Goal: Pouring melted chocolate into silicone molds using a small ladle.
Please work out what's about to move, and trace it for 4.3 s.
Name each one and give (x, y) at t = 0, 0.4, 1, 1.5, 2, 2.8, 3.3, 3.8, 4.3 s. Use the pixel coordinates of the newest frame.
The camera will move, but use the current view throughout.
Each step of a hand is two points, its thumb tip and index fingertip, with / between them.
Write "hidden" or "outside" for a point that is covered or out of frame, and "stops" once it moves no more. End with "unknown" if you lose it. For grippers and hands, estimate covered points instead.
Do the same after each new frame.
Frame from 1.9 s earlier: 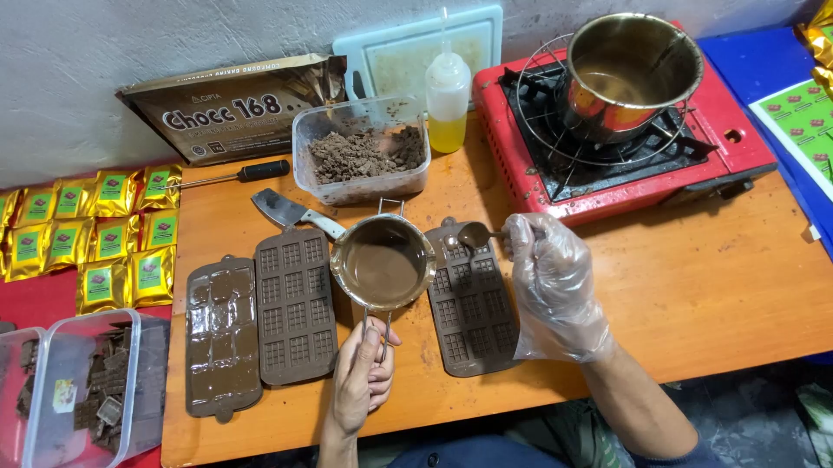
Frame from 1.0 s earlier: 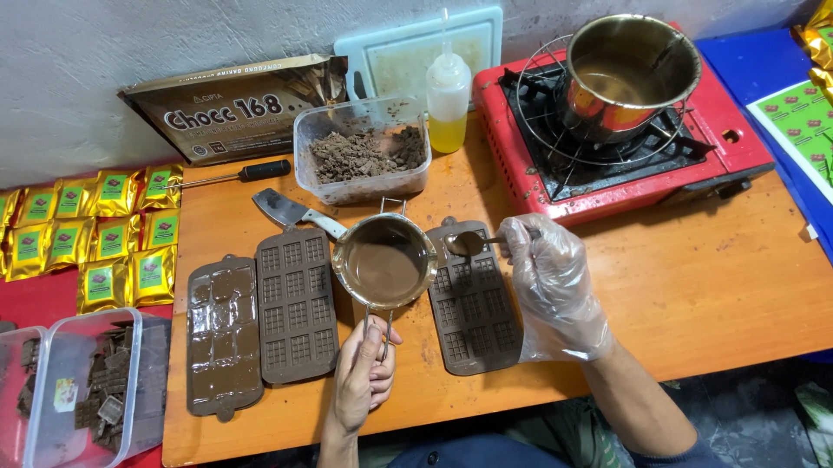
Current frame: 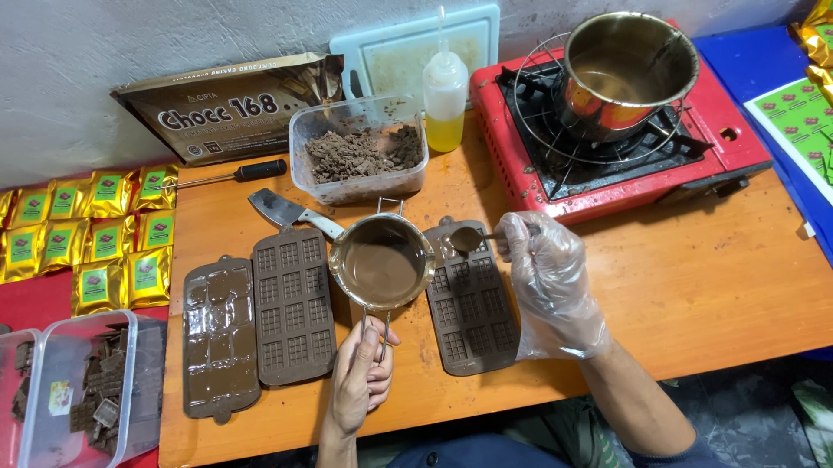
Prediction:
right hand: (511, 216)/(498, 235) (511, 217)/(500, 239) (512, 216)/(500, 241) (509, 217)/(500, 231) (511, 220)/(500, 240) (509, 227)/(502, 243) (500, 231)/(497, 245) (500, 235)/(494, 252) (503, 233)/(499, 255)

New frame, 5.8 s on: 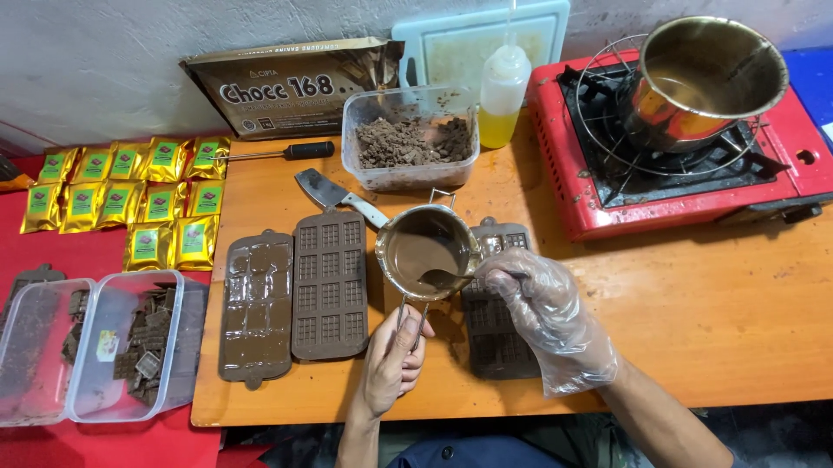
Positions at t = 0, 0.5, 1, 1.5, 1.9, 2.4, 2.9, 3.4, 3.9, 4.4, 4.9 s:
chocolate-coated metal spoon: (459, 278) (459, 273) (461, 273) (463, 271) (475, 272) (567, 236) (554, 237) (550, 233) (552, 245) (554, 236) (557, 232)
right hand: (494, 274)/(482, 278) (501, 248)/(479, 260) (496, 251)/(476, 266) (508, 236)/(492, 253) (523, 226)/(509, 247) (640, 200)/(610, 222) (609, 206)/(579, 231) (595, 208)/(575, 227) (596, 213)/(579, 235) stops

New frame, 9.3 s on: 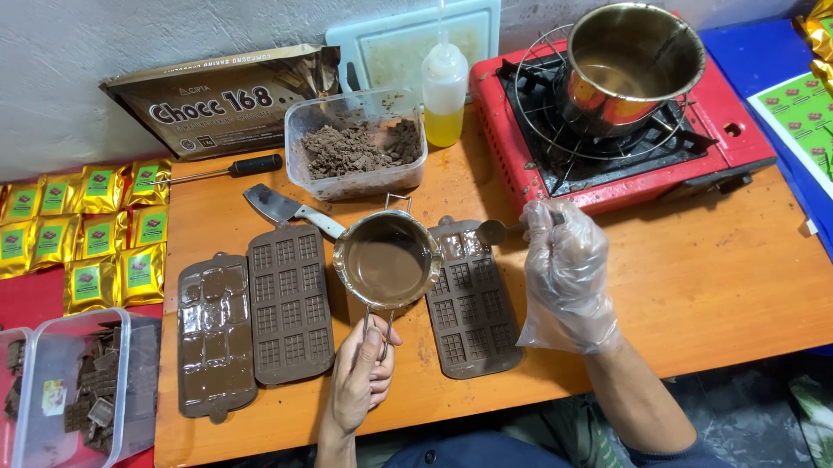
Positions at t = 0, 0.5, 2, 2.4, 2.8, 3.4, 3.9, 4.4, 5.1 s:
chocolate-coated metal spoon: (508, 230) (505, 226) (501, 238) (498, 238) (496, 240) (490, 234) (489, 232) (487, 227) (492, 241)
right hand: (541, 202)/(527, 221) (540, 204)/(527, 224) (536, 215)/(521, 232) (531, 216)/(516, 231) (528, 217)/(514, 232) (524, 218)/(511, 231) (522, 215)/(508, 226) (521, 214)/(511, 223) (523, 219)/(510, 233)

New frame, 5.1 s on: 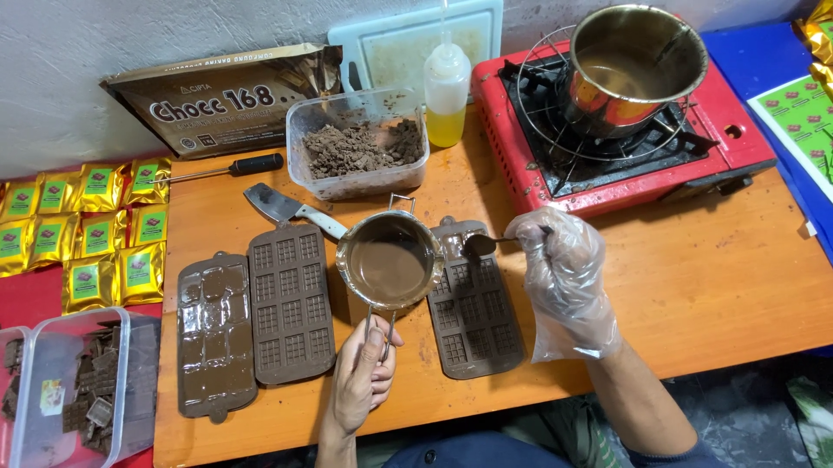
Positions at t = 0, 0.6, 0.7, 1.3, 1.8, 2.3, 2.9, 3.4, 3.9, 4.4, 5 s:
right hand: (526, 220)/(512, 235) (523, 215)/(510, 228) (525, 214)/(512, 225) (525, 219)/(514, 231) (528, 221)/(514, 235) (530, 216)/(514, 227) (537, 207)/(522, 222) stops

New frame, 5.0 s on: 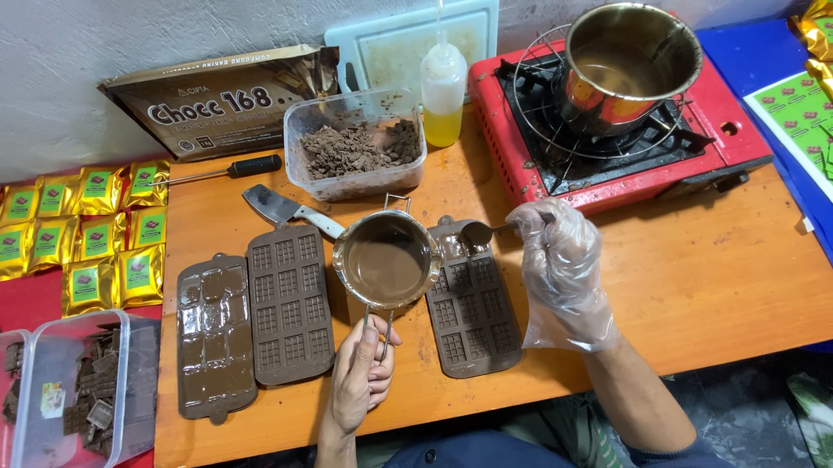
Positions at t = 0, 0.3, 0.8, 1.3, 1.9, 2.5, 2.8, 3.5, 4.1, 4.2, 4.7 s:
chocolate-coated metal spoon: (492, 230) (490, 227) (496, 220) (485, 222) (424, 267) (423, 274) (430, 270) (464, 255) (474, 262) stops
right hand: (530, 209)/(515, 218) (531, 208)/(515, 216) (544, 205)/(525, 210) (568, 212)/(541, 220) (467, 251)/(451, 257) (465, 240)/(449, 256) (473, 225)/(460, 247) (523, 199)/(503, 229) (527, 226)/(513, 237) (522, 228)/(507, 239) (516, 231)/(500, 243)

